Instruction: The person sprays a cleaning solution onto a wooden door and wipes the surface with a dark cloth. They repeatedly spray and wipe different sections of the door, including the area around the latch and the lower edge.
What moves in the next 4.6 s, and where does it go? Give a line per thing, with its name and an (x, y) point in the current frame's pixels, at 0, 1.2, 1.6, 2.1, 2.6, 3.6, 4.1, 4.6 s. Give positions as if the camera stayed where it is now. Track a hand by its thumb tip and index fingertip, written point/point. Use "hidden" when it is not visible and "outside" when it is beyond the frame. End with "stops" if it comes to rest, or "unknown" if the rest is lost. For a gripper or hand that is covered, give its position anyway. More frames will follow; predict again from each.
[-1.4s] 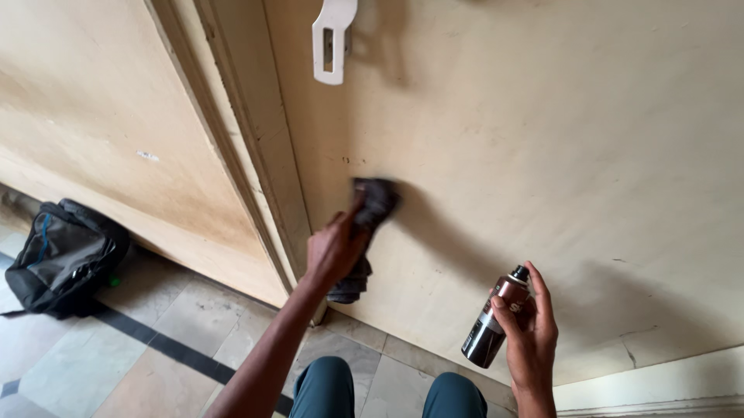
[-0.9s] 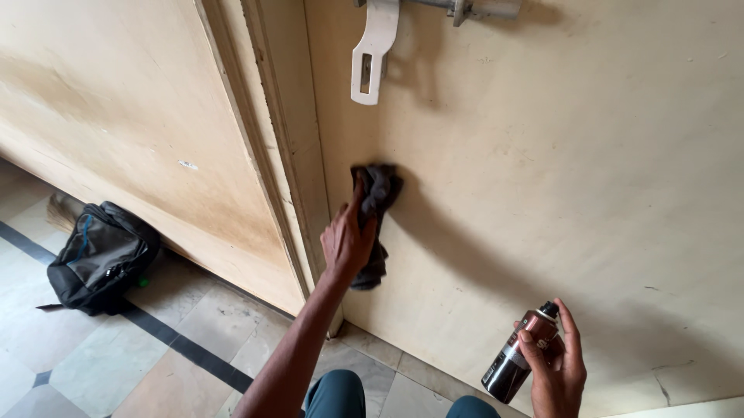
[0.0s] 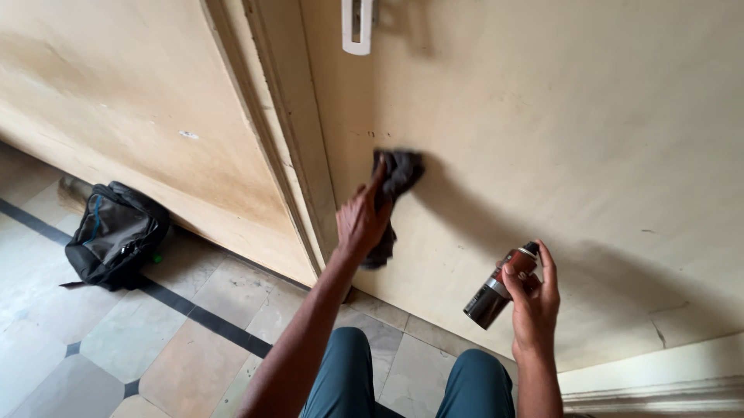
dark gray cloth: (391, 192) (404, 225) (470, 258) (552, 227) (572, 205) (577, 292) (653, 236) (654, 293)
brown and black spray can: (501, 286) (540, 330) (589, 346) (651, 371) (703, 402) (700, 414) outside outside
left hand: (389, 196)/(380, 160) (391, 238)/(403, 203) (453, 265)/(483, 238) (527, 236)/(567, 209) (541, 211)/(585, 187) (556, 287)/(612, 288) (606, 241)/(674, 224) (609, 285)/(690, 283)
right hand: (505, 267)/(536, 242) (549, 305)/(577, 286) (610, 328)/(637, 309) (679, 356)/(712, 343) (739, 389)/outside (737, 402)/outside outside outside

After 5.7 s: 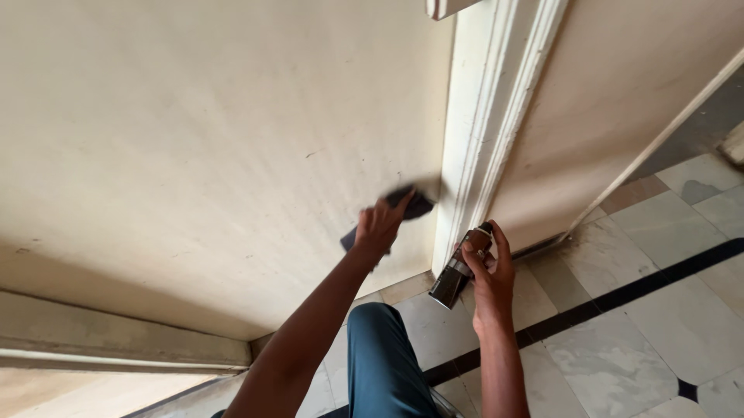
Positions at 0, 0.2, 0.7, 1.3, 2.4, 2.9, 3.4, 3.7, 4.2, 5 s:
dark gray cloth: (395, 211) (388, 219) (431, 220) (258, 184) (259, 260) (160, 239) (162, 250) (113, 256) (212, 284) (191, 297)
brown and black spray can: (460, 266) (475, 270) (489, 277) (422, 270) (336, 288) (294, 212) (134, 204) (133, 206) (130, 211) (135, 205)
left hand: (394, 212)/(414, 189) (382, 221)/(401, 192) (428, 230)/(443, 201) (252, 210)/(242, 164) (253, 271)/(256, 235) (166, 257)/(126, 217) (169, 268)/(133, 232) (120, 256)/(60, 236) (209, 296)/(202, 265) (190, 307)/(176, 276)
right hand: (464, 244)/(489, 222) (478, 248)/(505, 228) (492, 255)/(520, 235) (425, 249)/(449, 228) (326, 266)/(350, 234) (281, 206)/(310, 155) (144, 223)/(98, 187) (140, 224)/(98, 191) (138, 229)/(97, 197) (138, 224)/(102, 194)

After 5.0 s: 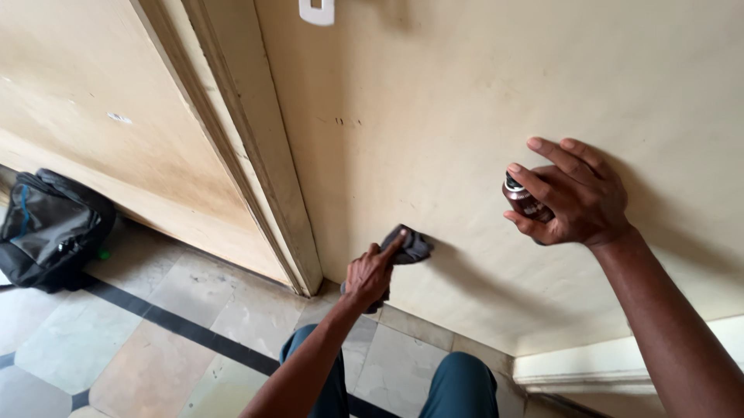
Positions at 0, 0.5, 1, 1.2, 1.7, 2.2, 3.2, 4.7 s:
dark gray cloth: (400, 252) (352, 172) (336, 154) (346, 150) (365, 122) (398, 118) (599, 9) outside
brown and black spray can: (524, 196) (523, 200) (516, 189) (519, 189) (524, 190) (525, 194) (698, 148) (704, 153)
left hand: (391, 258)/(404, 228) (348, 166)/(335, 154) (335, 155)/(320, 128) (341, 159)/(338, 128) (355, 134)/(367, 98) (379, 129)/(400, 79) (575, 32)/outside (573, 12)/outside
right hand: (503, 209)/(509, 168) (503, 211)/(507, 167) (500, 200)/(501, 162) (503, 198)/(506, 158) (508, 199)/(508, 155) (511, 207)/(511, 164) (647, 144)/(735, 60) (653, 147)/(739, 64)

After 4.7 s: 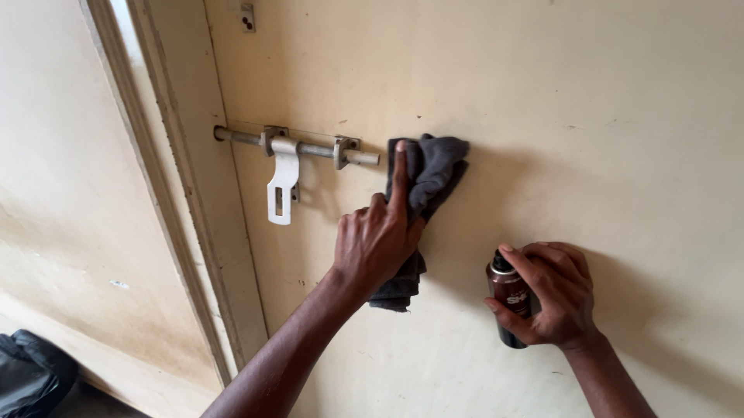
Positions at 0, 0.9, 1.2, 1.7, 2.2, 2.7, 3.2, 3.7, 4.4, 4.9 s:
dark gray cloth: (418, 203) (407, 205) (399, 262) (465, 203) (462, 221) (507, 136) (501, 163) (516, 180) (544, 171) (566, 137)
brown and black spray can: (510, 300) (511, 302) (512, 303) (516, 304) (709, 236) (709, 237) (704, 239) (706, 242) (702, 233) (716, 239)
left hand: (426, 215)/(392, 147) (412, 217)/(376, 153) (410, 269)/(377, 209) (471, 216)/(450, 140) (464, 237)/(456, 165) (504, 148)/(496, 52) (496, 175)/(501, 83) (510, 193)/(518, 114) (537, 181)/(560, 104) (543, 147)/(596, 69)
right hand: (487, 295)/(505, 248) (486, 297)/(505, 248) (488, 296)/(507, 250) (499, 296)/(522, 246) (729, 226)/outside (706, 221)/outside (695, 223)/outside (699, 225)/outside (691, 222)/outside (707, 227)/outside

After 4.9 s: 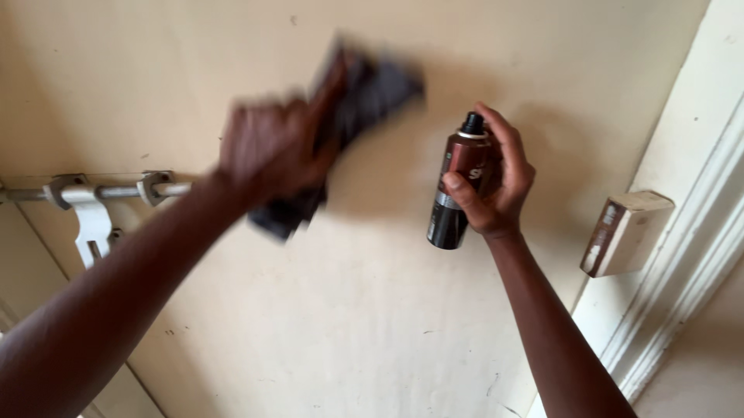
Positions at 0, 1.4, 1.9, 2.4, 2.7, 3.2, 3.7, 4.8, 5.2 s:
dark gray cloth: (343, 125) hidden (542, 189) outside outside outside outside outside outside
brown and black spray can: (458, 182) (532, 283) (544, 324) outside outside outside outside outside outside
right hand: (446, 176)/(480, 110) (545, 270)/(594, 230) (550, 302)/(598, 254) outside outside outside outside outside outside

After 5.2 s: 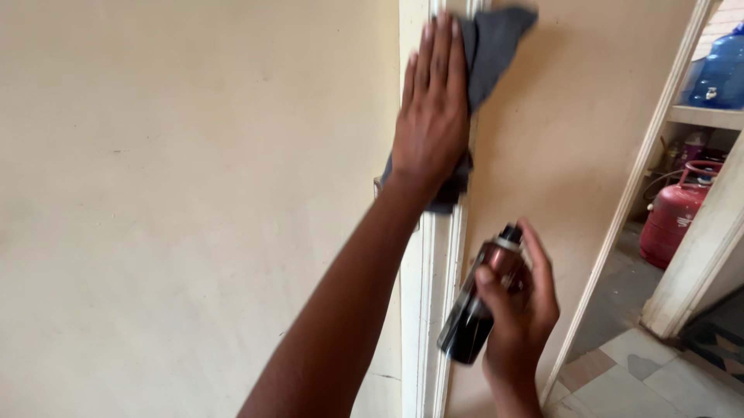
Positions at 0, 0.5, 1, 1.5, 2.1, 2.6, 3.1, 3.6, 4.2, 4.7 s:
dark gray cloth: (471, 99) (447, 191) (436, 225) (458, 246) (469, 280) (461, 311) (441, 301) (437, 302) (427, 350) (424, 351)
brown and black spray can: (480, 296) (462, 334) (469, 379) (488, 372) (489, 389) outside outside outside outside outside
left hand: (441, 93)/(451, 33) (446, 206)/(430, 147) (433, 238)/(421, 191) (447, 256)/(443, 216) (446, 288)/(461, 254) (451, 312)/(467, 282) (431, 314)/(420, 272) (440, 316)/(413, 282) (436, 352)/(410, 325) (435, 355)/(410, 340)
right hand: (481, 270)/(520, 227) (460, 310)/(491, 267) (466, 354)/(500, 320) (483, 354)/(520, 324) (480, 372)/(510, 343) (468, 408)/(494, 373) (474, 412)/(500, 380) (474, 416)/(499, 385) (466, 405)/(488, 375) (459, 412)/(478, 381)

